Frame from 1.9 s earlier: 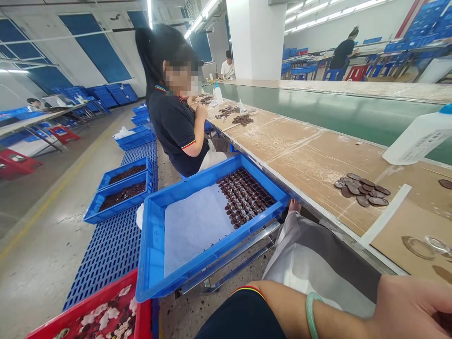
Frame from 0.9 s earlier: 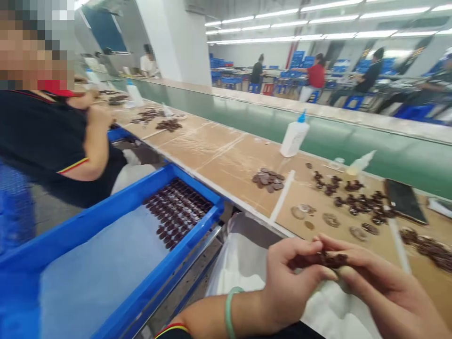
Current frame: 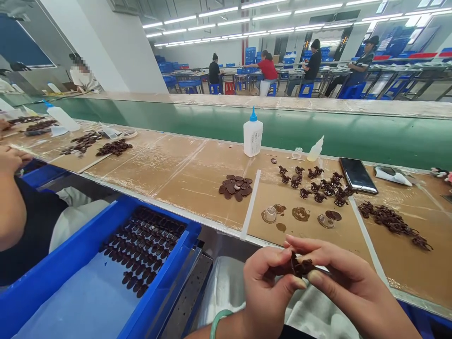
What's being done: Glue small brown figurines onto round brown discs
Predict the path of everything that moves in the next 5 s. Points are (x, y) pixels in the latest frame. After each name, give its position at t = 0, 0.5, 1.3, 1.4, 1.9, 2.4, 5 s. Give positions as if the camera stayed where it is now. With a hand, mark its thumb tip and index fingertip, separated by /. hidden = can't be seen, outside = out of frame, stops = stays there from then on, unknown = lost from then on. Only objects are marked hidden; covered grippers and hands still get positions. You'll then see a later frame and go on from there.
brown horse figurine on a disc base: (300, 266) (302, 260) (293, 250) (293, 248) (295, 232) (323, 172) (305, 179)
left hand: (307, 285)/(292, 262) (309, 278)/(295, 255) (299, 262)/(286, 247) (299, 259)/(287, 243) (276, 233)/(280, 218) (259, 215)/(255, 216) (243, 199)/(249, 204)
right hand: (304, 270)/(300, 265) (307, 265)/(303, 260) (299, 253)/(295, 249) (297, 251)/(293, 248) (299, 232)/(294, 233) (325, 170)/(324, 175) (367, 227)/(362, 228)

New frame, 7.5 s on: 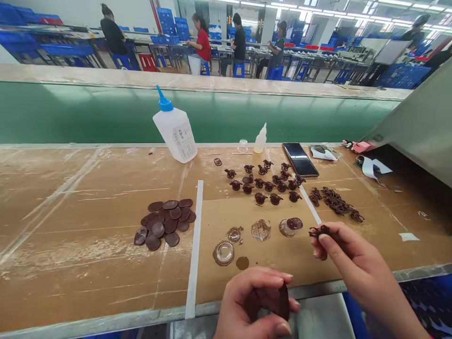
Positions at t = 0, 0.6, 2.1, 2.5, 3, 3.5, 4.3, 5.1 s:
round brown disc: (283, 301) (272, 300) (270, 300) (269, 300) (270, 296) (268, 295) (264, 293) (262, 289)
small brown horse figurine: (320, 232) (302, 223) (298, 223) (300, 224) (298, 225) (308, 221) (302, 222) (301, 234)
left hand: outside/(279, 287) outside/(268, 280) (284, 337)/(268, 280) outside/(266, 278) outside/(265, 276) (285, 338)/(261, 275) (282, 334)/(259, 276) (279, 324)/(260, 272)
right hand: (320, 236)/(313, 239) (302, 228)/(302, 227) (299, 229)/(299, 227) (300, 229)/(301, 226) (298, 230)/(299, 227) (304, 224)/(308, 228) (298, 227)/(303, 225) (301, 231)/(301, 246)

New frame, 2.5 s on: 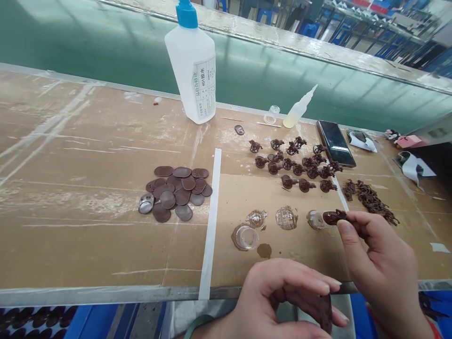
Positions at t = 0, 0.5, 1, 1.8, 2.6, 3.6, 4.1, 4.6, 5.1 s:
round brown disc: (326, 313) (324, 307) (323, 306) (319, 303) (315, 297) outside outside outside outside
small brown horse figurine: (338, 217) (335, 217) (349, 215) (341, 215) (350, 231) outside outside outside outside
left hand: outside/(332, 291) outside/(331, 289) outside/(323, 286) outside/(322, 287) outside/(319, 279) outside outside unknown
right hand: (339, 223)/(336, 219) (337, 224)/(334, 220) (347, 219)/(344, 223) (339, 221)/(338, 218) (353, 229)/(343, 243) outside/(359, 334) outside outside outside

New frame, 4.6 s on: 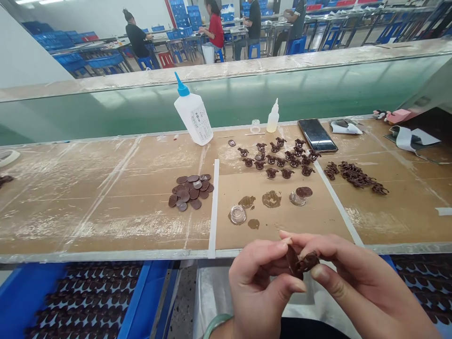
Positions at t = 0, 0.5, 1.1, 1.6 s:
left hand: (312, 295)/(287, 252) (308, 294)/(285, 248) (303, 300)/(283, 254) (305, 305)/(284, 257)
right hand: (309, 266)/(291, 255) (308, 265)/(291, 250) (307, 272)/(287, 263) (307, 275)/(290, 263)

